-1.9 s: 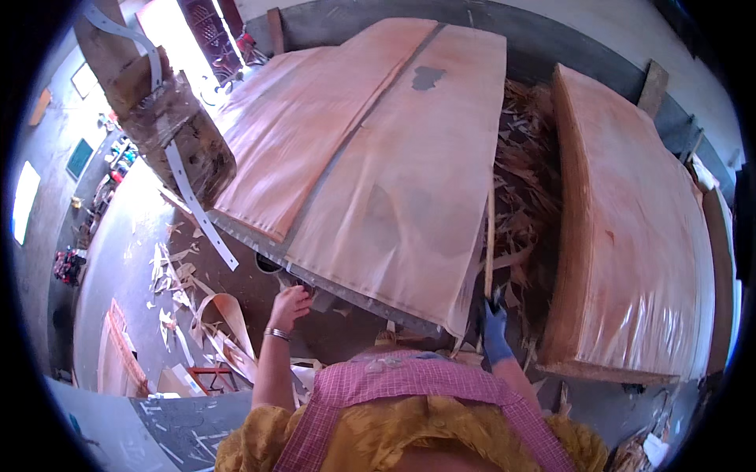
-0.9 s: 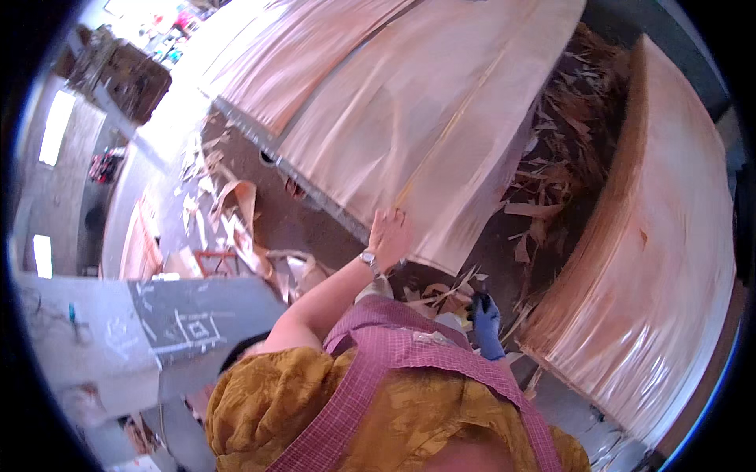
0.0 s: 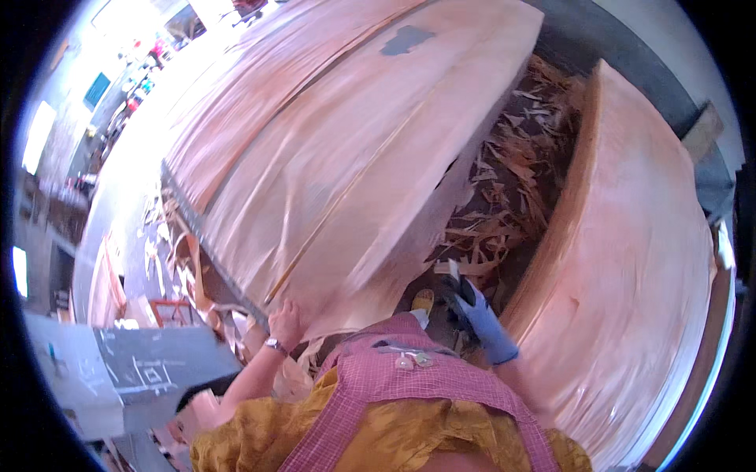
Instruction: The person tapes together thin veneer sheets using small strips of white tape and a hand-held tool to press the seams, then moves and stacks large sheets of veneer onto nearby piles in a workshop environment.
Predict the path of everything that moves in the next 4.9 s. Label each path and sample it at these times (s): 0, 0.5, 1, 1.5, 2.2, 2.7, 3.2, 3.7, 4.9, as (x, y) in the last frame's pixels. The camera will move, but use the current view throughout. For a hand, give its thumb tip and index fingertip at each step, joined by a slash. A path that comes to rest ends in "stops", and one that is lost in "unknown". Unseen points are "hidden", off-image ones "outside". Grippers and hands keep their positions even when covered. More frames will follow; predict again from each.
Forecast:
small black-handled knife: (457, 278) (445, 71) (478, 166) (379, 283) (285, 421) (239, 419) (212, 360) (200, 317) (181, 342)
narrow veneer patch piece: (190, 254) (190, 254) (190, 254) (190, 254) (190, 254) (190, 254) (190, 254) (192, 275) (183, 329)
left hand: (301, 320)/(295, 308) (385, 236)/(378, 236) (410, 266)/(400, 267) (419, 388)/(421, 392) (374, 448)/(370, 449) (270, 460)/(267, 459) (115, 398)/(107, 414) (111, 407)/(107, 420) (127, 382)/(121, 387)
right hand: (446, 299)/(441, 284) (542, 126)/(465, 107) (477, 173)/(468, 173) (391, 288)/(386, 291) (289, 428)/(293, 420) (247, 430)/(248, 426) (214, 368)/(215, 369) (199, 321)/(199, 319) (183, 346)/(180, 341)

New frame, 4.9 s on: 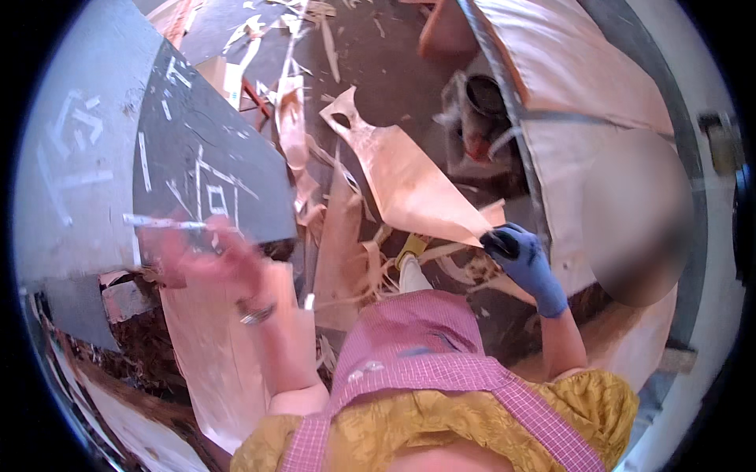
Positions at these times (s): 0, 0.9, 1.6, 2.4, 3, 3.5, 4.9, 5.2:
small black-handled knife: (501, 243) (621, 362) (647, 321) (656, 292) (654, 305) (656, 300) (650, 306) (647, 304)
narrow veneer patch piece: (408, 183) (596, 348) (677, 312) (670, 180) (690, 201) stops
large rectangular veneer sheet: (614, 348) (614, 348) (614, 348) (614, 348) (614, 348) (677, 318) stops
left hand: (231, 213)/(190, 210) (520, 237)/(511, 220) (706, 235)/(702, 208) (674, 142)/(669, 135) (670, 236)/(668, 233) (661, 288)/(659, 287) (672, 278)/(669, 275) (671, 277)/(670, 275)
right hand: (491, 248)/(491, 236) (614, 370)/(614, 362) (644, 323)/(644, 318) (656, 292)/(656, 289) (655, 300)/(654, 305) (656, 298)/(655, 305) (652, 309)/(644, 306) (649, 308)/(641, 307)

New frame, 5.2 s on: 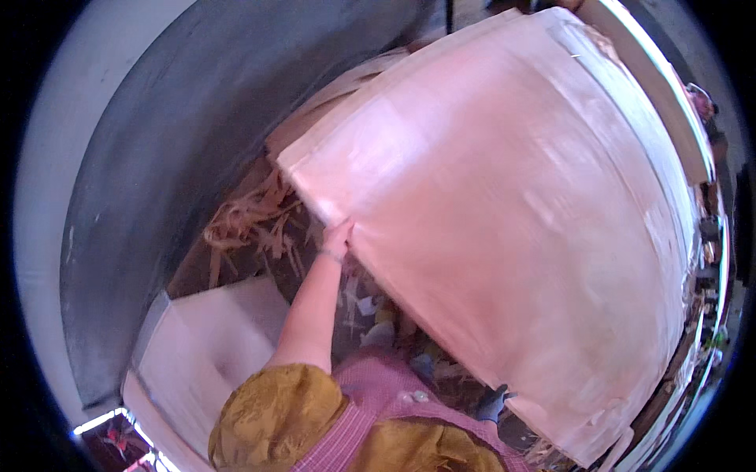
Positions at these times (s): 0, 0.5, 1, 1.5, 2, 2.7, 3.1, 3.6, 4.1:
small black-handled knife: (504, 394) (505, 397) (493, 342) (452, 320) (350, 434) outside outside outside outside
large rectangular veneer sheet: (502, 224) (516, 218) outside stops
left hand: (354, 217)/(352, 221) (353, 221)/(350, 226) (381, 277)/(381, 277) (356, 446)/(356, 442) outside outside outside outside outside
right hand: (510, 386)/(505, 378) (508, 389)/(501, 384) (490, 343)/(494, 344) (447, 332)/(453, 333) (352, 437)/(345, 432) outside outside outside outside

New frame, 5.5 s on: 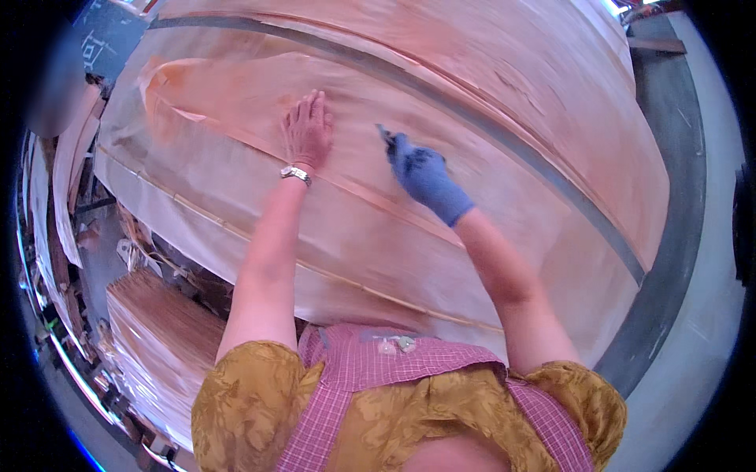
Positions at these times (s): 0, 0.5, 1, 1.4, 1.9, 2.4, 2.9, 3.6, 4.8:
small black-handled knife: (386, 138) (340, 127) (378, 191) (426, 229) (485, 258) (540, 276) (468, 145) (350, 105) (532, 241)
left hand: (327, 115)/(321, 91) (320, 115)/(319, 96) (354, 129)/(353, 111) (372, 142)/(369, 120) (368, 142)/(365, 119) (365, 141)/(362, 120) (375, 144)/(369, 123) (343, 127)/(340, 82) (507, 222)/(524, 188)
right hand: (399, 155)/(402, 147) (348, 143)/(355, 133) (389, 205)/(393, 198) (434, 239)/(438, 233) (494, 265)/(495, 262) (544, 282)/(546, 279) (475, 152)/(473, 146) (362, 118)/(360, 110) (534, 249)/(537, 243)

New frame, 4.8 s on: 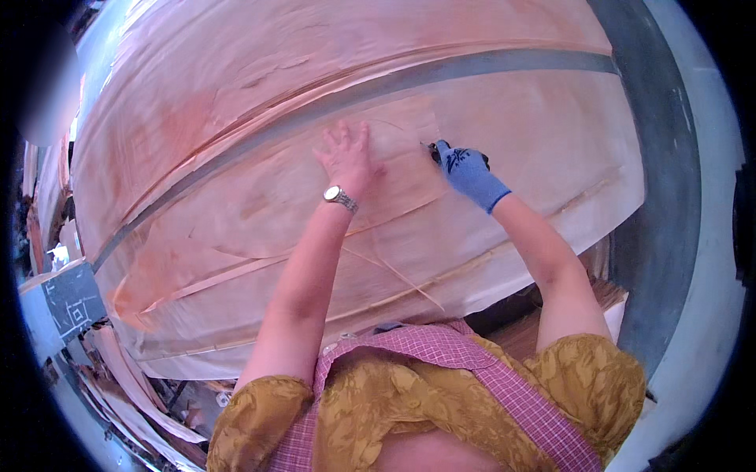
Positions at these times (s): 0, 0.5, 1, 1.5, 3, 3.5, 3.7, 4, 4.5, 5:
small black-handled knife: (433, 151) (447, 188) (446, 142) (383, 187) (379, 183) (378, 179) (374, 172) (375, 149) (303, 265) (212, 314)
ragged veneer offcut: (165, 277) (165, 277) (165, 277) (154, 276) (96, 153) (154, 78) stops
left hand: (382, 167)/(366, 124) (422, 163)/(412, 133) (414, 159)/(401, 124) (292, 138)/(317, 126) unknown
right hand: (443, 157)/(441, 147) (458, 200)/(461, 194) (448, 155)/(451, 138) (388, 189)/(379, 177) (368, 191)/(363, 176) (380, 185)/(377, 168) (373, 179)/(372, 164) (369, 157)/(371, 145) (294, 268)/(298, 266) (204, 317)/(210, 315)

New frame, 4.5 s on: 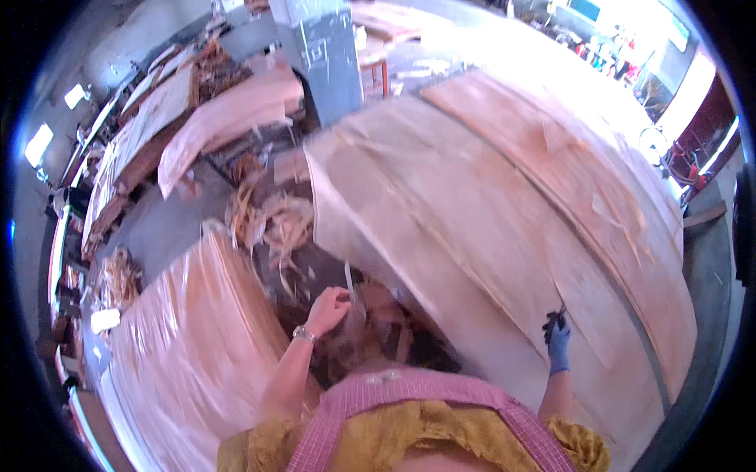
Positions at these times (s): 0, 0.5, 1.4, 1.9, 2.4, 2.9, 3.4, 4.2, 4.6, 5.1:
small black-handled knife: (559, 319) (519, 257) (367, 44) (347, 20) (331, 45) (442, 223) (522, 349) (557, 351) (596, 383) (599, 388)
strip of white perforated tape: hidden hidden (356, 12) (324, 51) (309, 68) (370, 219) (512, 331) (550, 340) (589, 377) (585, 398)
left hand: (351, 304)/(349, 294) (340, 105)/(335, 106) (352, 25)/(354, 27) (339, 110)/(347, 115) (335, 19)/(351, 25) (429, 158)/(421, 182) (552, 295)/(549, 292) (545, 317)/(561, 309) (565, 324)/(577, 320) (583, 371)/(595, 361)
right hand: (556, 314)/(551, 316) (508, 249)/(504, 253) (361, 44)/(365, 46) (339, 20)/(340, 22) (332, 39)/(332, 38) (417, 192)/(438, 202) (517, 337)/(512, 335) (553, 346)/(547, 351) (592, 376)/(587, 379) (596, 386)/(595, 388)

